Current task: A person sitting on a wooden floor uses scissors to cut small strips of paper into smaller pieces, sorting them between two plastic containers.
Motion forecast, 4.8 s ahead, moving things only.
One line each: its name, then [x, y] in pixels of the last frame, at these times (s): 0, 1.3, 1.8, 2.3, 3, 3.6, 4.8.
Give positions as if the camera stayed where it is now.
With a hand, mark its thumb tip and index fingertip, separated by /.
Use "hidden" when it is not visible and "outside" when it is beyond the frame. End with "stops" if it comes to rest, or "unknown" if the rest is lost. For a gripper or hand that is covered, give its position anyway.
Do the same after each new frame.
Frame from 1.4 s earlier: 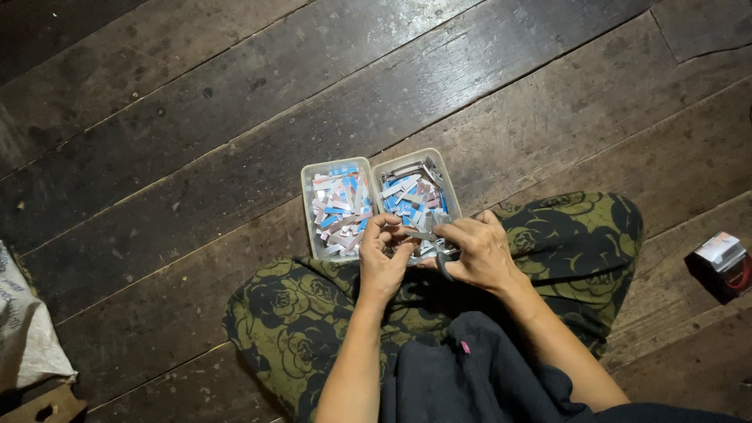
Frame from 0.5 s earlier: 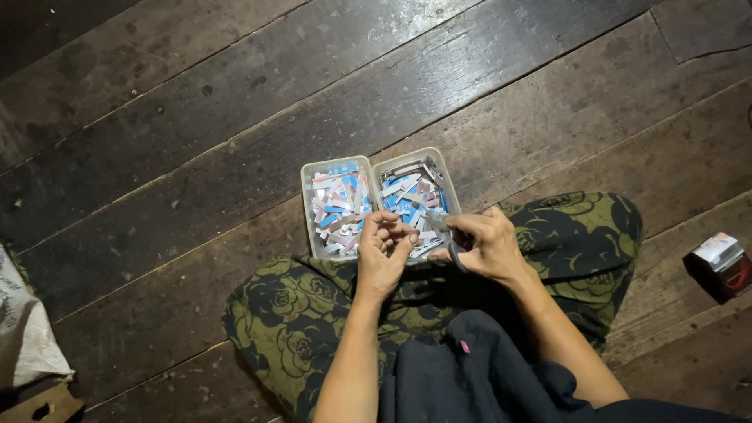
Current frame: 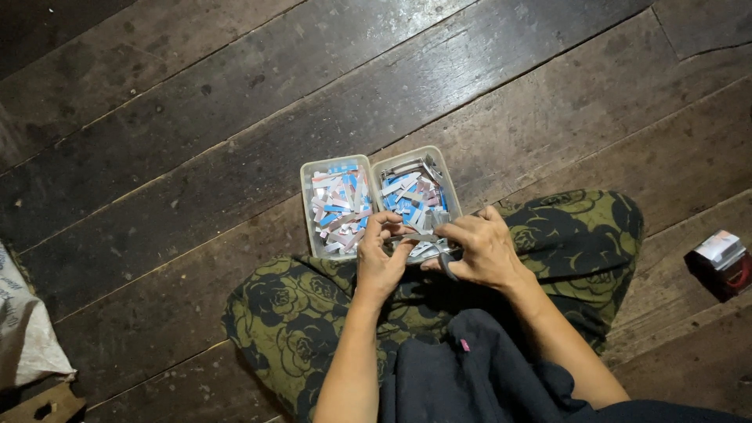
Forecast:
grey-handled metal scissors: [438, 243] [449, 228] [453, 223] [445, 235] [436, 243] stops
left hand: [412, 239]/[398, 222] [368, 228]/[371, 222] [421, 231]/[418, 239] [407, 236]/[408, 217] [411, 248]/[416, 231] [411, 247]/[415, 232] [406, 240]/[405, 215]
right hand: [428, 261]/[440, 236] [437, 243]/[453, 220] [441, 241]/[455, 218] [426, 257]/[442, 229] [435, 257]/[430, 234] [430, 259]/[433, 235] [424, 265]/[437, 237]

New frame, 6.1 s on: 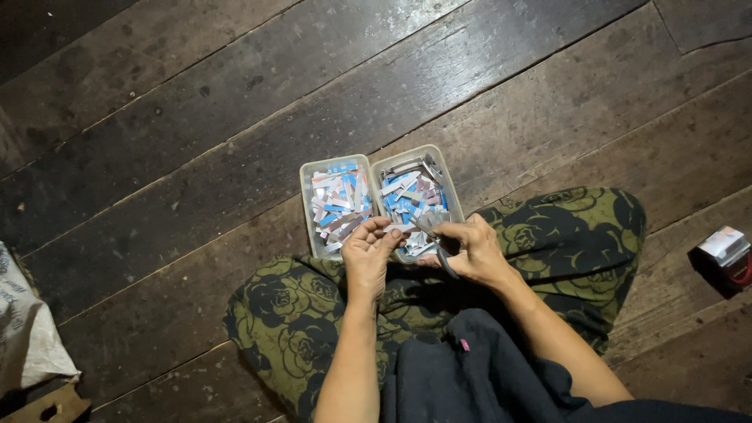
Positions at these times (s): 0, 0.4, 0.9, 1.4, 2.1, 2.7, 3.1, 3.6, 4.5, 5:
grey-handled metal scissors: [436, 240] [439, 240] [435, 243] [434, 242] [444, 241] [438, 245] [438, 246] [458, 221] stops
small paper strip: [398, 228] [397, 224] [406, 235] [405, 233] [407, 235] [403, 236] [403, 238] [372, 225] hidden hidden
left hand: [398, 229]/[387, 221] [400, 230]/[391, 209] [407, 242]/[394, 213] [411, 241]/[395, 217] [411, 237]/[395, 218] [410, 245]/[402, 223] [410, 246]/[401, 225] [378, 227]/[383, 219] [422, 228]/[417, 225] [416, 221]/[426, 211]
right hand: [424, 265]/[434, 240] [426, 259]/[437, 235] [426, 256]/[431, 233] [442, 257]/[432, 233] [432, 255]/[440, 231] [427, 262]/[438, 236] [428, 260]/[436, 235] [443, 238]/[458, 217] [443, 233]/[462, 209] [444, 231]/[464, 210]

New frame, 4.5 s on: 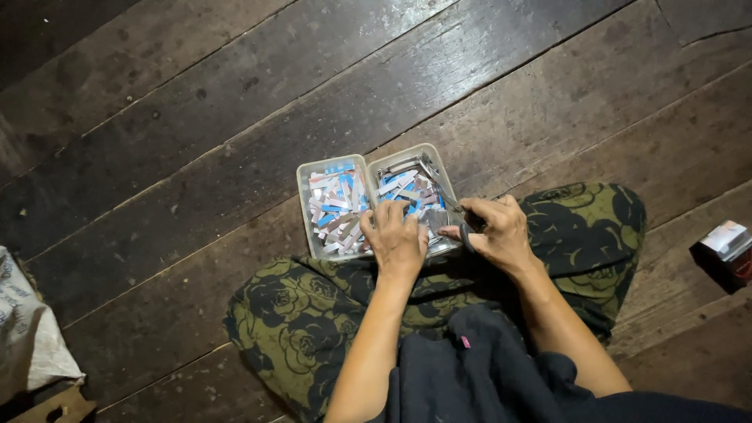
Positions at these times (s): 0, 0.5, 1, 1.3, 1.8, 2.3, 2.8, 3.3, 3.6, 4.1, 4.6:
grey-handled metal scissors: [458, 216] [459, 216] [439, 240] [436, 239] [436, 240] [435, 239] [449, 231] [440, 241] stops
small paper strip: hidden hidden [410, 229] [415, 230] [415, 231] [413, 229] [415, 220] [405, 232] [404, 234] [404, 234] [395, 224]
left hand: [421, 227]/[415, 225] [414, 221]/[423, 210] [412, 237]/[409, 220] [414, 241]/[412, 227] [417, 244]/[415, 231] [418, 243]/[415, 230] [412, 238]/[408, 218] [404, 237]/[396, 207] [405, 241]/[400, 209] [406, 242]/[401, 211] [403, 232]/[389, 214]
right hand: [441, 232]/[460, 208] [442, 230]/[462, 209] [427, 252]/[435, 228] [433, 255]/[433, 231] [442, 255]/[432, 230] [439, 255]/[434, 233] [440, 248]/[449, 224] [426, 263]/[438, 233] [425, 261]/[438, 235] [425, 262]/[437, 234] [430, 257]/[437, 230]

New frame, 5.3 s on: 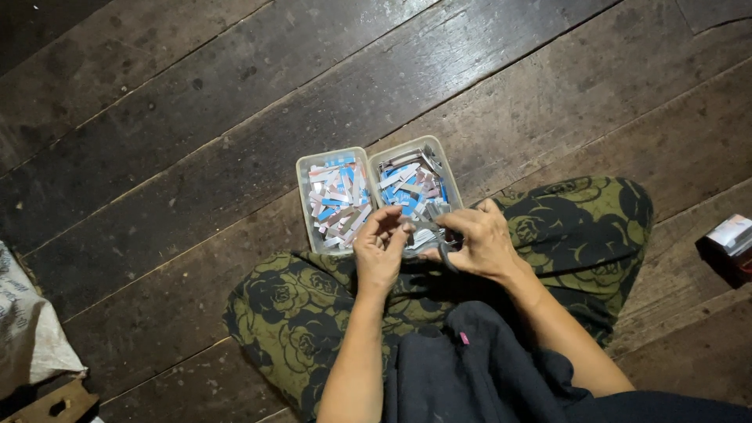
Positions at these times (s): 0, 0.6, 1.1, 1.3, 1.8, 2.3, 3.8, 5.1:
grey-handled metal scissors: [439, 234] [435, 234] [437, 233] [445, 229] [439, 238] [438, 237] [467, 237] [438, 238]
small paper strip: hidden hidden hidden hidden hidden hidden [407, 211] [418, 228]
left hand: [408, 225]/[400, 209] [412, 234]/[396, 213] [414, 231]/[393, 214] [414, 230]/[395, 214] [413, 235]/[398, 217] [412, 236]/[398, 217] [412, 217]/[409, 208] [417, 234]/[419, 227]
right hand: [424, 252]/[437, 226] [433, 247]/[434, 228] [434, 246]/[438, 225] [434, 247]/[445, 221] [426, 258]/[438, 229] [428, 255]/[438, 229] [451, 255]/[466, 230] [428, 251]/[436, 225]

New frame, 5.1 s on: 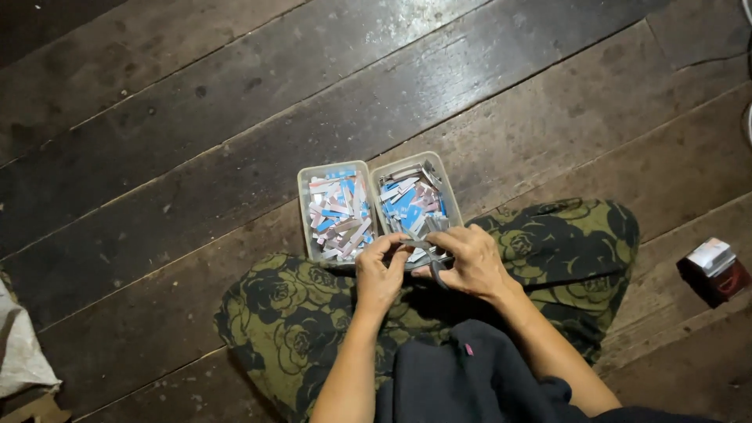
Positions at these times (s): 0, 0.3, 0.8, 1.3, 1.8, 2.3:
grey-handled metal scissors: [430, 254] [431, 255] [432, 255] [444, 242] [445, 246] [439, 253]
left hand: [409, 250]/[411, 243] [411, 250]/[412, 244] [413, 250]/[416, 247] [417, 246]/[417, 242] [410, 242]/[403, 222] [411, 251]/[404, 229]
right hand: [420, 266]/[428, 241] [419, 270]/[427, 243] [420, 270]/[427, 244] [433, 260]/[444, 232] [432, 268]/[442, 239] [430, 272]/[439, 245]

